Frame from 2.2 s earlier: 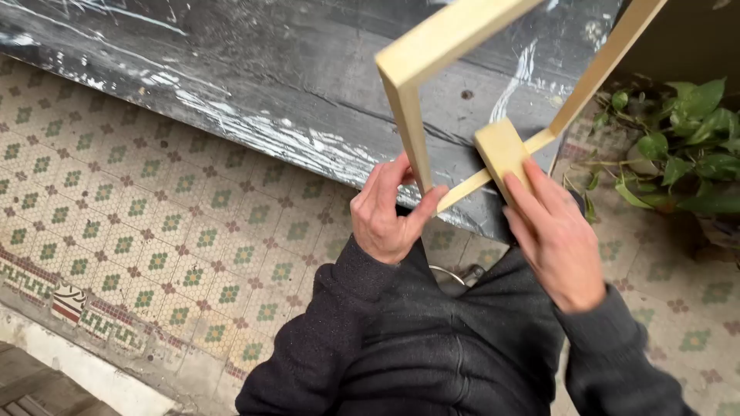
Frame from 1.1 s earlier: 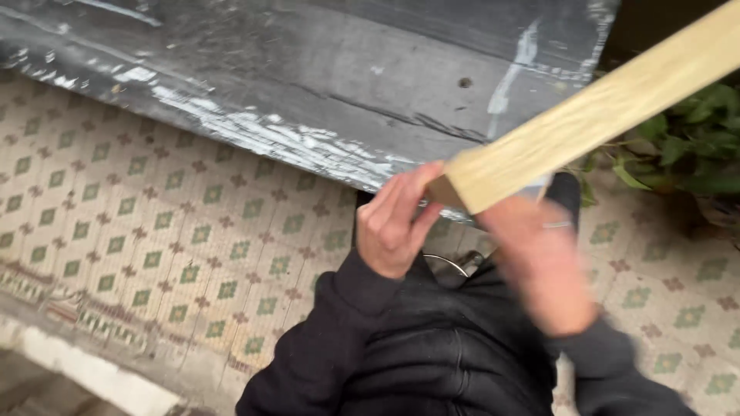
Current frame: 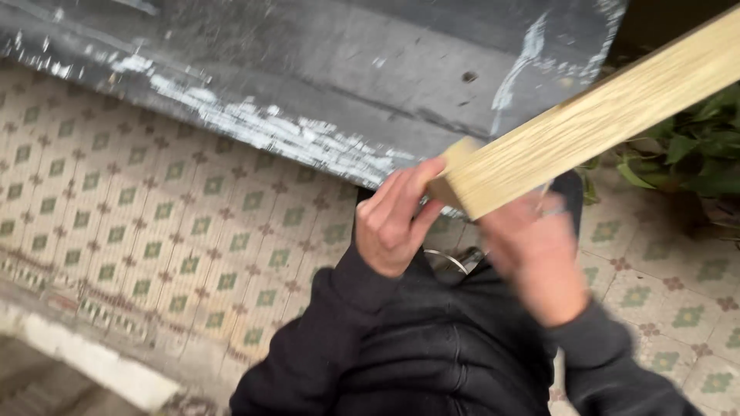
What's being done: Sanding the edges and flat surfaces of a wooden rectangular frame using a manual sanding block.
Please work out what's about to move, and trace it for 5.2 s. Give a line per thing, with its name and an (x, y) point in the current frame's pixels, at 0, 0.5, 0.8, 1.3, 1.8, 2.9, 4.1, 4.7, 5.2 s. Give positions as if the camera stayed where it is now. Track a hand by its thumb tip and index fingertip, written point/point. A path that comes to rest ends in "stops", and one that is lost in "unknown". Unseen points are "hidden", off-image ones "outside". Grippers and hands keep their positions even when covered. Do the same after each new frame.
rectangular wooden frame: (578, 129) (584, 132) (568, 131) (576, 127) (582, 130) (529, 121) (411, 10) (404, 15) (406, 17)
wooden sanding block: (486, 191) (489, 195) (498, 178) (500, 183) (483, 186) (525, 168) (568, 137) (547, 142) (551, 134)
left hand: (439, 194)/(434, 156) (441, 196)/(436, 157) (441, 194)/(433, 156) (442, 197)/(432, 161) (445, 202)/(433, 168) (421, 205)/(422, 184) (388, 128)/(375, 98) (381, 132)/(368, 97) (386, 127)/(371, 92)
right hand: (477, 244)/(465, 210) (479, 237)/(469, 205) (485, 234)/(471, 200) (491, 238)/(477, 208) (504, 224)/(496, 194) (533, 200)/(523, 159) (549, 180)/(547, 138) (552, 179)/(549, 134) (547, 169)/(550, 130)

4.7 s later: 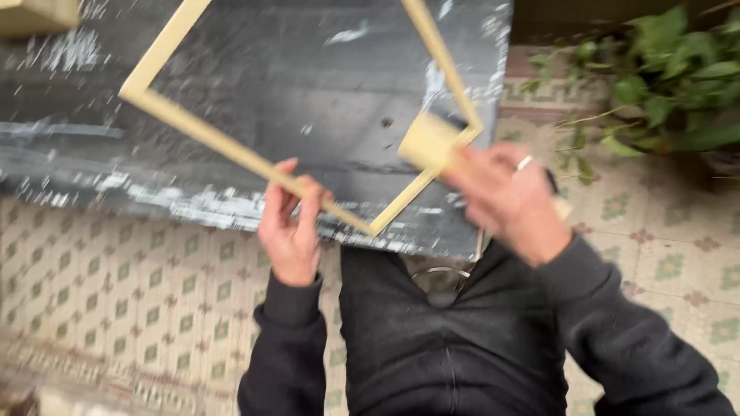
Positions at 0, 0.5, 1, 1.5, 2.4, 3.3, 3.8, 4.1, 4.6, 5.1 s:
rectangular wooden frame: (306, 92) (307, 94) (332, 101) (350, 115) (360, 135) (363, 128) (361, 123) (362, 131) (350, 132) (357, 121)
wooden sanding block: (468, 164) (467, 158) (461, 153) (448, 194) (424, 200) (399, 228) (409, 221) (409, 213) (415, 208) (409, 212)
left hand: (314, 192)/(296, 165) (316, 187)/(297, 161) (323, 189)/(301, 161) (326, 189)/(299, 158) (326, 181)/(291, 149) (332, 183)/(296, 150) (333, 183)/(296, 148) (330, 186)/(295, 150) (321, 188)/(285, 154) (323, 180)/(291, 146)
right hand: (486, 195)/(463, 159) (477, 187)/(461, 157) (474, 199)/(447, 169) (448, 245)/(419, 220) (432, 239)/(411, 212) (406, 264)/(387, 234) (413, 265)/(393, 233) (419, 255)/(399, 226) (421, 250)/(401, 219) (422, 254)/(398, 227)

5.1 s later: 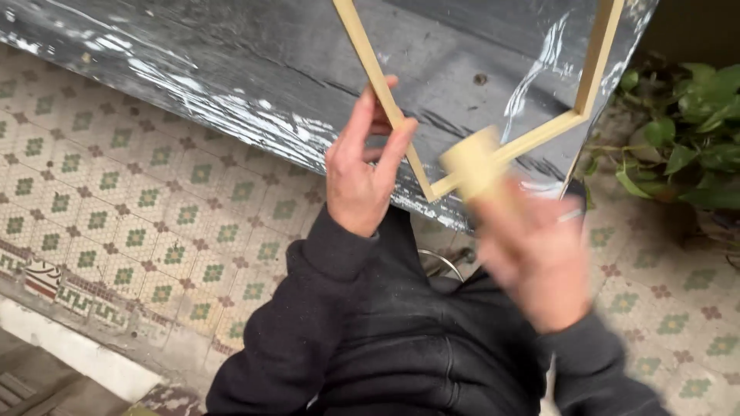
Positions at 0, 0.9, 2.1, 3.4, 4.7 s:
rectangular wooden frame: (486, 64) (485, 47) (676, 93) (525, 159) (557, 150)
wooden sanding block: (491, 191) (464, 202) (487, 170) (472, 192) (508, 188)
left hand: (413, 125)/(386, 71) (418, 122)/(388, 66) (625, 123)/(691, 47) (415, 209)/(409, 175) (415, 215)/(416, 179)
right hand: (487, 240)/(478, 204) (458, 243)/(457, 200) (484, 223)/(492, 177) (461, 245)/(442, 202) (491, 244)/(476, 202)

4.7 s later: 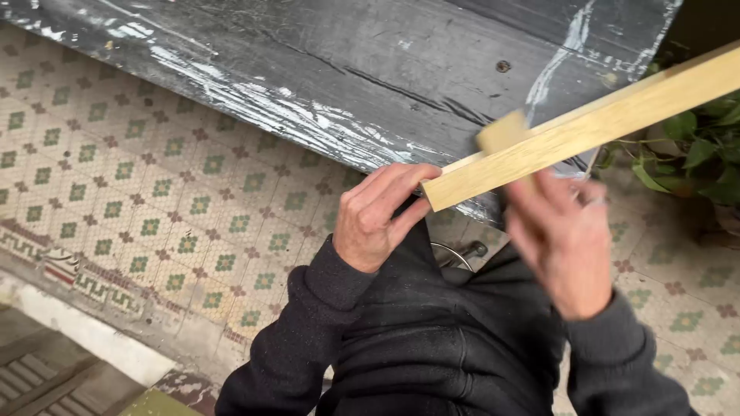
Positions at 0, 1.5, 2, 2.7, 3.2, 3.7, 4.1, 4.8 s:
rectangular wooden frame: (572, 133) (583, 117) (577, 124) (583, 121) (575, 118) (574, 115) (584, 107) (517, 86)
wooden sanding block: (520, 173) (578, 127) (548, 168) (658, 107) (609, 138) (638, 118) (685, 113) (648, 138)
left hand: (426, 200)/(427, 163) (439, 186)/(445, 164) (435, 178)/(446, 163) (434, 182)/(441, 165) (439, 180)/(444, 164) (437, 184)/(439, 164) (426, 188)/(424, 159) (424, 188)/(426, 169)
right hand: (501, 230)/(488, 187) (559, 179)/(558, 137) (530, 214)/(521, 165) (603, 160)/(605, 113) (598, 184)/(603, 130) (634, 153)/(633, 105) (637, 151)/(625, 107) (614, 166)/(620, 121)

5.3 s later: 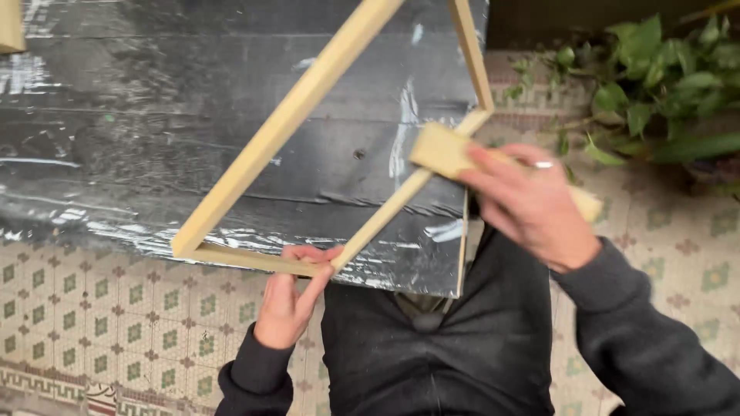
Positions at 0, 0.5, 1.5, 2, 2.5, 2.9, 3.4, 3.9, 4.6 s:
rectangular wooden frame: (353, 144) (344, 147) (351, 143) (354, 146) (355, 150) (359, 147) (348, 151) (356, 151) (339, 160)
wooden sanding block: (486, 170) (464, 174) (482, 174) (430, 177) (435, 206) (429, 168) (376, 229) (402, 218) (355, 248)
left hand: (326, 264)/(321, 257) (326, 269)/(327, 259) (325, 264)/(322, 259) (328, 263)/(324, 254) (326, 264)/(319, 253) (333, 266)/(331, 253) (332, 267)/(324, 256) (333, 270)/(321, 261) (324, 268)/(306, 239)
right hand: (484, 200)/(462, 166) (475, 192)/(451, 158) (465, 217)/(444, 187) (459, 199)/(430, 166) (452, 263)/(410, 230) (419, 251)/(383, 219) (406, 263)/(371, 238) (414, 274)/(379, 250) (387, 281)/(357, 249)

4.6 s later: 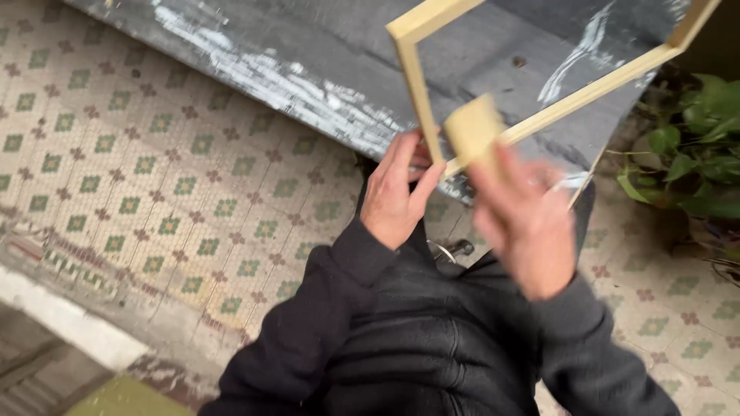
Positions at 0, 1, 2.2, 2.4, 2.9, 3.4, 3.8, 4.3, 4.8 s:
rectangular wooden frame: (543, 46) (540, 53) (533, 62) (529, 58) (524, 42) (515, 38) (547, 19) outside outside
wooden sanding block: (488, 156) (481, 184) (480, 183) (503, 179) (488, 189) (507, 168) (486, 183) (691, 191) (620, 182)
left hand: (445, 165)/(438, 127) (444, 164)/(430, 128) (442, 166)/(431, 136) (437, 166)/(424, 131) (442, 161)/(426, 126) (441, 160)/(430, 125) (444, 163)/(437, 130) (391, 95)/(381, 25) (683, 85)/outside
right hand: (501, 203)/(498, 156) (471, 229)/(469, 190) (474, 218)/(478, 177) (483, 212)/(483, 178) (478, 230)/(478, 192) (506, 206)/(504, 166) (497, 226)/(493, 179) (664, 216)/(703, 168) (506, 196)/(515, 180)

